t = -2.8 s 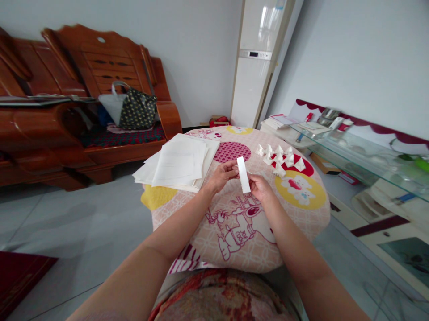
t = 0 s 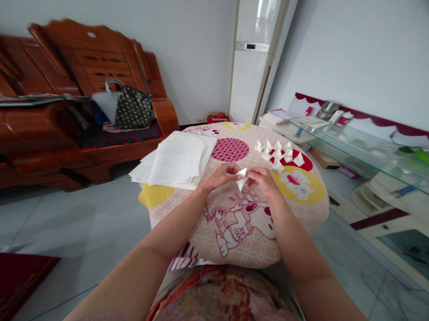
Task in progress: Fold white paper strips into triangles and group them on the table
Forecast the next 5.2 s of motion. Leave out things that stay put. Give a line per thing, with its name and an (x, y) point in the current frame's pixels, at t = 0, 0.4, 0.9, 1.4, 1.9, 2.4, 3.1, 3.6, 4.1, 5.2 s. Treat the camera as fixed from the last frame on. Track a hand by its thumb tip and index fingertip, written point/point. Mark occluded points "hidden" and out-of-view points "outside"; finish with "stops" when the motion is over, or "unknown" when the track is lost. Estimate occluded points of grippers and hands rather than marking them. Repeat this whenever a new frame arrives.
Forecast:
left hand: (243, 178)/(239, 176) (241, 175)/(239, 171) (241, 174)/(239, 175) (238, 173)/(239, 171) (237, 173)/(238, 169) (241, 172)/(238, 175) (232, 169)/(231, 170) (240, 178)/(240, 169) (242, 177)/(241, 169) (239, 173)/(239, 173)
right hand: (246, 174)/(245, 177) (244, 172)/(245, 176) (243, 172)/(245, 177) (244, 173)/(247, 178) (246, 166)/(248, 177) (243, 173)/(244, 179) (255, 171)/(252, 166) (245, 174)/(241, 171) (244, 174)/(245, 175) (242, 172)/(245, 176)

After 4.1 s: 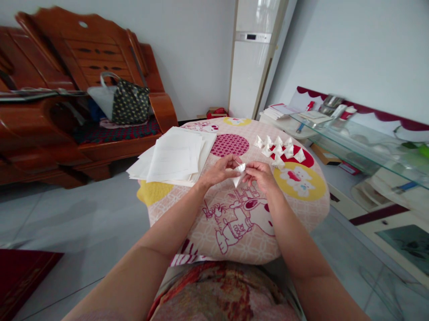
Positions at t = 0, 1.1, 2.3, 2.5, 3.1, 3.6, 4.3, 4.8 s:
left hand: (241, 174)/(241, 165) (238, 169)/(238, 169) (238, 168)/(237, 164) (238, 169)/(238, 168) (235, 178)/(236, 175) (229, 178)/(230, 178) (226, 179)/(227, 180) (231, 176)/(227, 179)
right hand: (244, 170)/(245, 171) (242, 169)/(245, 173) (245, 164)/(246, 171) (243, 169)/(243, 171) (238, 185)/(237, 182) (240, 179)/(239, 177) stops

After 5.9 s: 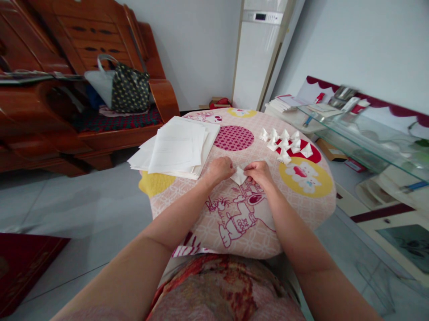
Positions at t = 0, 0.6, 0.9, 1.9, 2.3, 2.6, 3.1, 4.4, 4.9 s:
folded white paper piece: (239, 176) (240, 177) (239, 177) (241, 177) (242, 176) (242, 176) (239, 177) (238, 164) (236, 165)
left hand: (232, 169)/(230, 169) (235, 171)/(239, 173) (232, 173)/(239, 175) (236, 177)/(239, 175) (239, 181)/(239, 174) (240, 185)/(239, 173) (227, 174)/(239, 175) (234, 170)/(235, 159) (230, 165)/(232, 160)
right hand: (245, 174)/(243, 172) (245, 173)/(243, 170) (247, 174)/(245, 170) (245, 178)/(245, 170) (249, 176)/(246, 170) (252, 174)/(246, 170) (248, 175)/(247, 172) (242, 162)/(240, 157) (241, 160)/(236, 156)

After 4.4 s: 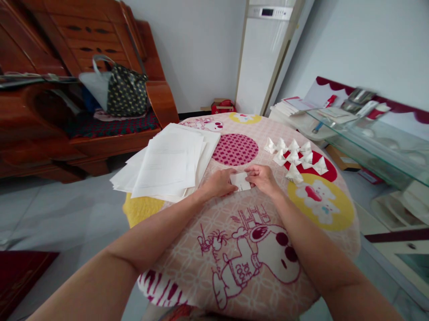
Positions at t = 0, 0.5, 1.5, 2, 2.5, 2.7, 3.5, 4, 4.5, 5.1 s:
folded white paper piece: (240, 181) (239, 181) (239, 183) (239, 191) stops
left hand: (235, 189)/(238, 174) (231, 182)/(234, 176) (234, 185)/(236, 186) (234, 190)/(235, 194) (233, 186)/(231, 191) (233, 185)/(230, 189) (231, 185)/(226, 188) stops
right hand: (245, 179)/(243, 172) (244, 176)/(238, 171) (243, 184)/(242, 190) (244, 191)/(245, 198) (247, 190)/(249, 194) (247, 189)/(249, 193) (248, 188)/(251, 193) (248, 188)/(251, 192) (248, 187)/(251, 192) (251, 189)/(250, 190)

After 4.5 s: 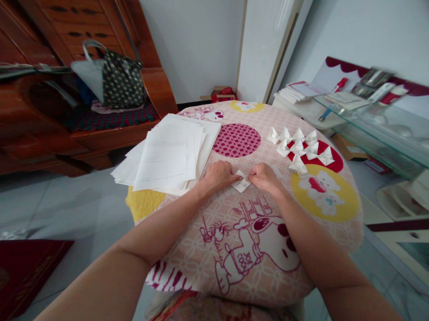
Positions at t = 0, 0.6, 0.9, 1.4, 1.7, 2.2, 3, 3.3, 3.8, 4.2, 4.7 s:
folded white paper piece: (241, 182) (242, 182) (242, 182) (240, 182) (239, 182) (241, 182) (247, 166) (247, 166) (242, 172) (242, 183) (243, 183)
left hand: (240, 176)/(229, 177) (240, 178)/(229, 177) (240, 178)/(229, 178) (232, 179)/(230, 177) (225, 179)/(231, 177) (236, 178)/(241, 173) (243, 171)/(239, 168) (244, 175)/(238, 172) (239, 171)/(242, 171) (233, 188)/(238, 186) (233, 184)/(233, 188)
right hand: (249, 179)/(253, 184) (253, 181)/(251, 181) (247, 179)/(250, 180) (244, 180)/(249, 180) (245, 180)/(249, 180) (246, 181)/(250, 180) (247, 168)/(249, 171) (247, 168)/(249, 173) (249, 174)/(249, 181) (247, 192)/(246, 195) (250, 189)/(252, 193)

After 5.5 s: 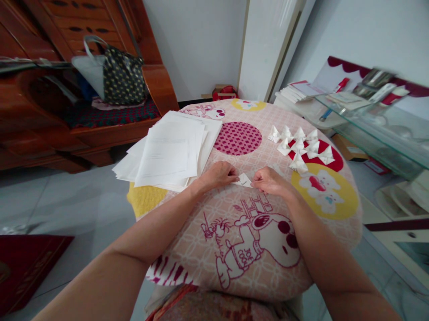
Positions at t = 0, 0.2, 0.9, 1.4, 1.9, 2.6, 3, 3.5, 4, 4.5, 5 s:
folded white paper piece: (244, 180) (244, 180) (244, 181) (245, 182) (245, 182) (245, 181) (245, 180) (247, 182) (246, 181) (251, 177) (253, 178)
left hand: (237, 179)/(232, 182) (237, 178)/(232, 182) (236, 178)/(239, 177) (236, 179)/(245, 179) (238, 177)/(246, 178) (239, 181)/(245, 177) (238, 181)/(245, 177) (238, 181)/(245, 176) (239, 181)/(240, 177) (245, 172)/(241, 181) (245, 178)/(239, 184)
right hand: (254, 185)/(257, 190) (254, 186)/(258, 190) (254, 185)/(257, 189) (251, 185)/(256, 187) (253, 186)/(257, 189) (253, 186)/(257, 189) (248, 185)/(255, 188) (261, 189)/(263, 189) (249, 181)/(252, 183) (249, 173)/(254, 178) (251, 174)/(255, 178)

